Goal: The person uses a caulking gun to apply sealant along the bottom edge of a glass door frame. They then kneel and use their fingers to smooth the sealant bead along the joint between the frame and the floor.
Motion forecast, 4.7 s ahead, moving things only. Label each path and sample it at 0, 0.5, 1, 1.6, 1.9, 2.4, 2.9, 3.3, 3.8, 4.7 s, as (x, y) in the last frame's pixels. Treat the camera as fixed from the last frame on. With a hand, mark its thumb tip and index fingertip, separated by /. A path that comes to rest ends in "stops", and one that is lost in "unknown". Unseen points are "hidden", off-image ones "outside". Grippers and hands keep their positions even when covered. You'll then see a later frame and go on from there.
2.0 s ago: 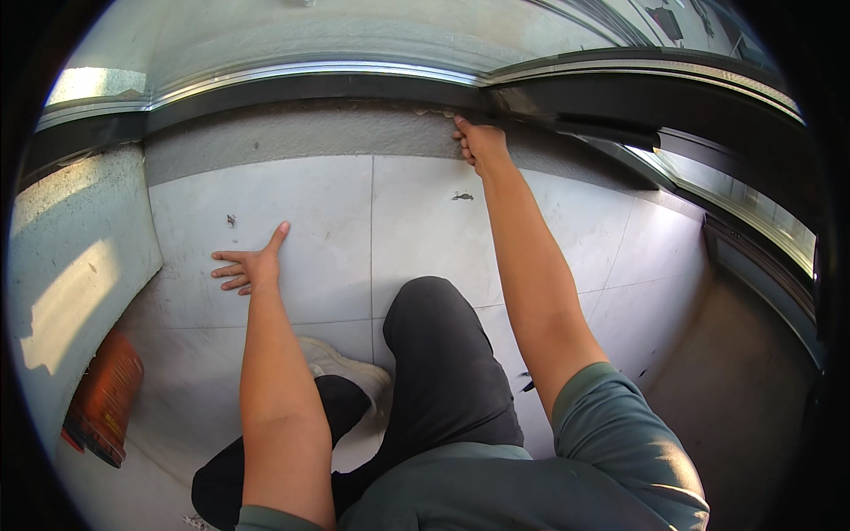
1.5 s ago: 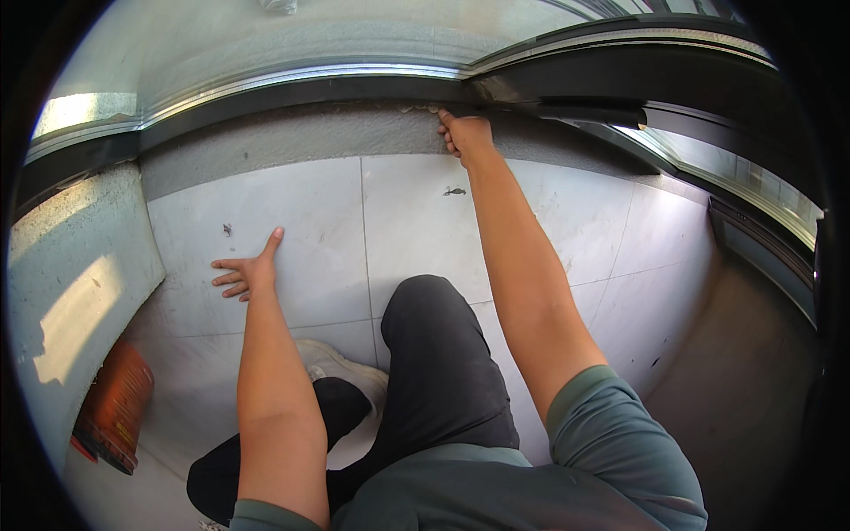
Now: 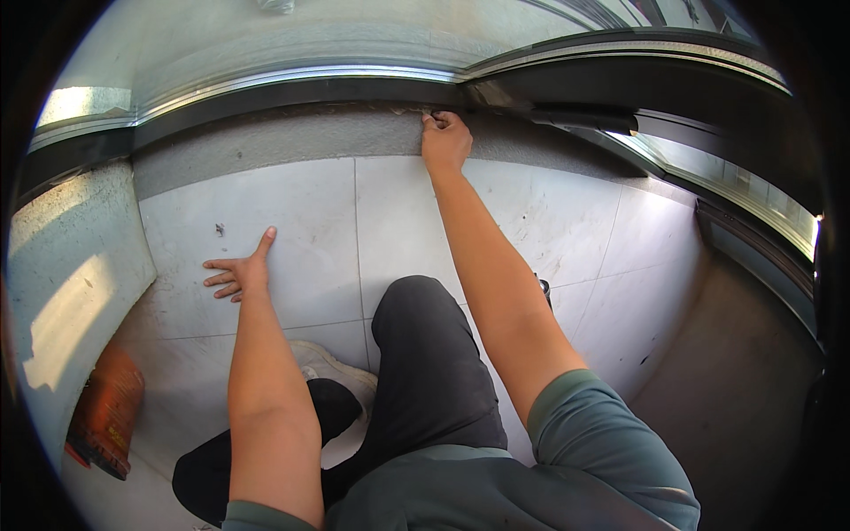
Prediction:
small white debris crumb: hidden (425, 117) (366, 209) stops
right hand: (427, 116)/(436, 121) (425, 114)/(429, 115) (383, 176)/(385, 167) (401, 113)/(415, 116) (402, 114)/(413, 115) (403, 113)/(412, 115) (411, 113)/(420, 114) (425, 112)/(433, 115) (381, 143)/(388, 140) (437, 112)/(436, 115)

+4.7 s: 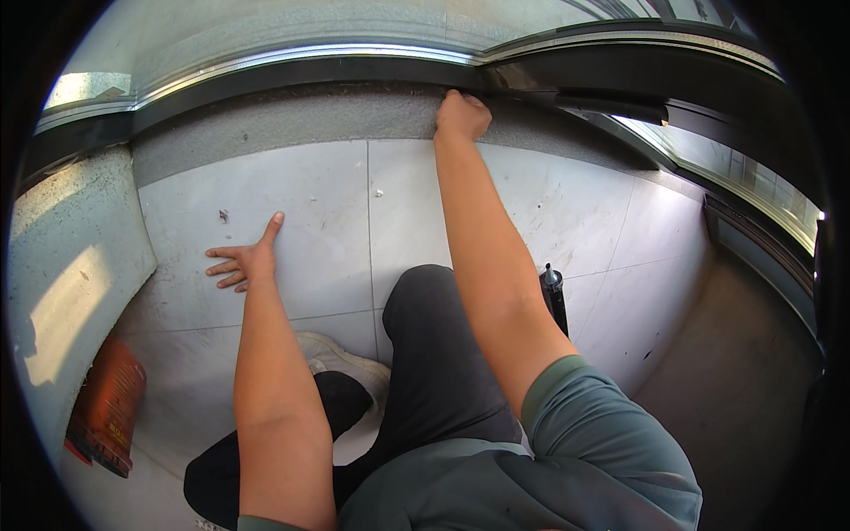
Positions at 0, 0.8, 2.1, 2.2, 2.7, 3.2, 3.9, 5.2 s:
right hand: (452, 96)/(450, 99) (434, 124)/(447, 102) (452, 181)/(453, 145) (452, 181)/(453, 144) (453, 174)/(453, 139) (394, 149)/(398, 113) (387, 154)/(393, 113) (384, 158)/(390, 115)

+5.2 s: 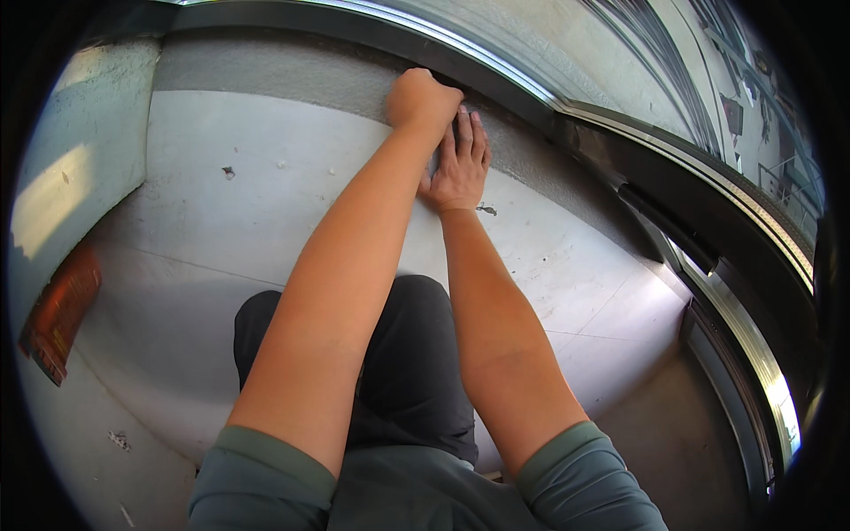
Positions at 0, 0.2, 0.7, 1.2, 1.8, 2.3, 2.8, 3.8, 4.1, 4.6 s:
left hand: (453, 94)/(433, 95) (415, 79)/(401, 88) (393, 71)/(380, 88) (367, 63)/(361, 80) (238, 124)/(197, 120) (243, 124)/(199, 119) (250, 124)/(204, 119) (241, 121)/(199, 115) (250, 116)/(211, 105) (372, 78)/(326, 50)
right hand: (420, 155)/(446, 115) (418, 154)/(445, 114) (420, 153)/(445, 114) (422, 153)/(447, 115) (426, 155)/(452, 118) (432, 159)/(456, 121) (438, 159)/(461, 121) (419, 154)/(447, 116) (415, 154)/(444, 116) (412, 157)/(443, 123)

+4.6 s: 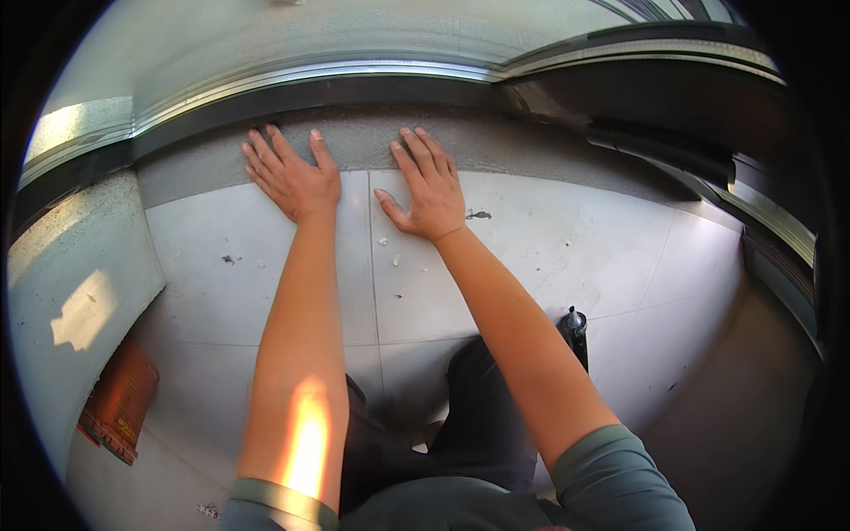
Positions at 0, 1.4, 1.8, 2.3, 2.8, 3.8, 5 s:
right hand: (383, 192)/(397, 148) (415, 118)/(412, 149) (400, 116)/(398, 148) (387, 115)/(387, 147) (414, 115)/(406, 148) (456, 120)/(444, 151) (449, 120)/(437, 148)

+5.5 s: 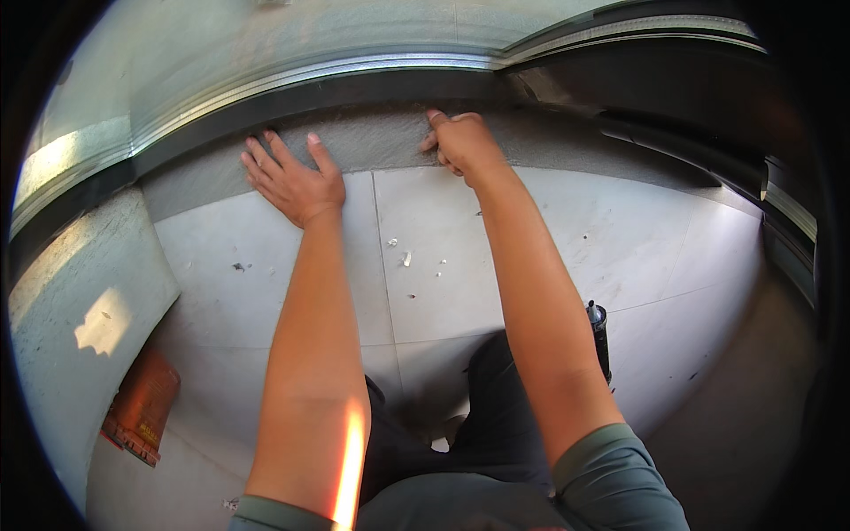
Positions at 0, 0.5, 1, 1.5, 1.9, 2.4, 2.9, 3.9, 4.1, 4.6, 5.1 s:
right hand: (436, 113)/(432, 149) (428, 110)/(423, 145) (504, 157)/(509, 168) (508, 173)/(511, 169) (503, 172)/(508, 168) (503, 172)/(510, 165) (505, 172)/(513, 164) stops

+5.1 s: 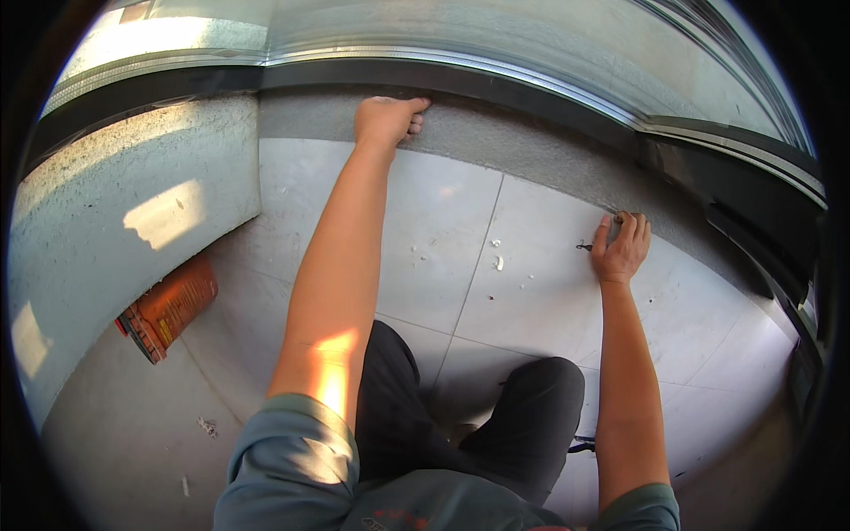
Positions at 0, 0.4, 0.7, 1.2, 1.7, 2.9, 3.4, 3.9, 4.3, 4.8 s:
left hand: (417, 101)/(410, 114) (387, 97)/(383, 107) (390, 108)/(392, 115) (531, 185)/(527, 158) (432, 120)/(415, 98) (345, 183)/(308, 166) (344, 182)/(309, 165) (337, 182)/(306, 164) (442, 259)/(367, 230) (458, 278)/(380, 237)

